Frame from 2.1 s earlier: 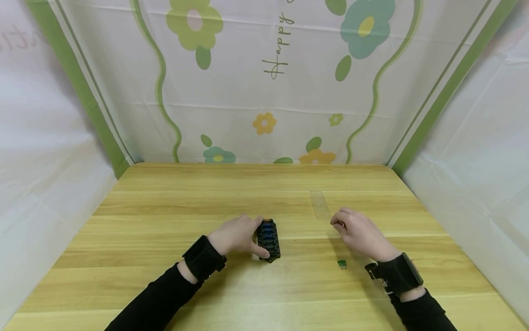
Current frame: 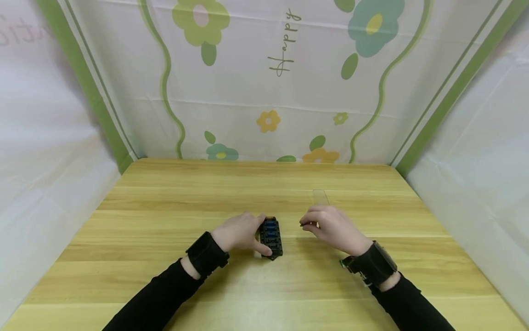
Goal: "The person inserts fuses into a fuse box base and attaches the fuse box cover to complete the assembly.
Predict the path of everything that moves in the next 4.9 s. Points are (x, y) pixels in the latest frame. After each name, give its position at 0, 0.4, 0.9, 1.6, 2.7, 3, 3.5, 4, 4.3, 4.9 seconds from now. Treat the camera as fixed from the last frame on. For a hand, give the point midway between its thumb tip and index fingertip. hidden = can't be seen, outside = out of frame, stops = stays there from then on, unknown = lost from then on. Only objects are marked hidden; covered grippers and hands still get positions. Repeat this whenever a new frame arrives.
small blade fuse: (303, 225) (292, 228) (283, 231) (274, 232) hidden hidden hidden hidden hidden hidden
right hand: (302, 229) (289, 232) (281, 234) (273, 237) (271, 244) (273, 243) (274, 240) (274, 241) (275, 239) (277, 236)

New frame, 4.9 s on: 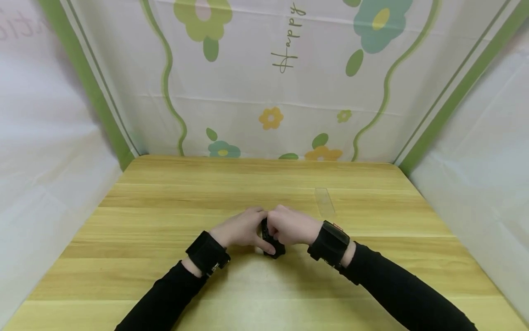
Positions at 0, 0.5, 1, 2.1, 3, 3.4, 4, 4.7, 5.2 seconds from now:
right hand: (279, 235) (277, 237) (278, 239) (277, 241) (311, 233) (330, 235) (338, 246) (343, 257) (346, 262)

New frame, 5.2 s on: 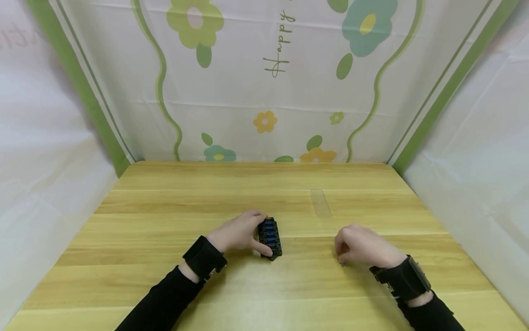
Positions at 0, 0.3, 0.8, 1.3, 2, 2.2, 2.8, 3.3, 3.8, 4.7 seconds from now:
right hand: (340, 261) (339, 259) (340, 260) (340, 257) (341, 257) (341, 257) (339, 250) (335, 247) (330, 245) (326, 239)

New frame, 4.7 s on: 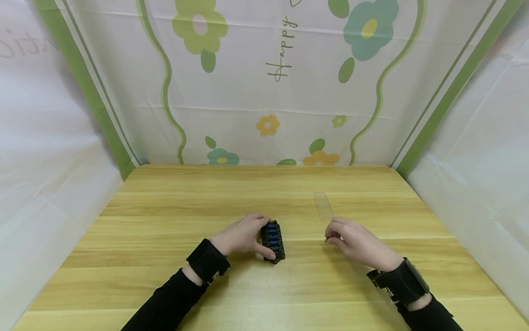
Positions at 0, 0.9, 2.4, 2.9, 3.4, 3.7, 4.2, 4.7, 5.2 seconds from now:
small green blade fuse: (327, 240) (317, 235) (282, 234) (277, 237) hidden hidden hidden hidden hidden
right hand: (329, 242) (318, 237) (283, 237) (278, 242) (275, 246) (273, 247) (273, 250) stops

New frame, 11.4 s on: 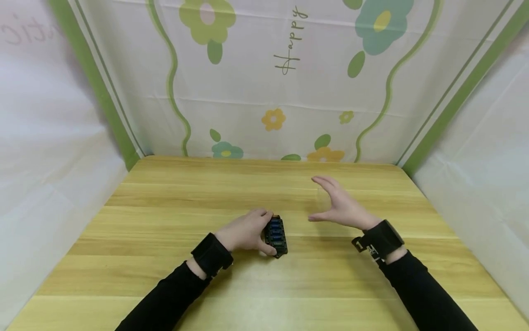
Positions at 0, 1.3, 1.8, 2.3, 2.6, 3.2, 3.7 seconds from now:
left hand: (275, 234) (275, 234) (275, 234) (275, 234) (276, 234) (278, 221) (281, 211)
right hand: (312, 199) (331, 203) (329, 202) stops

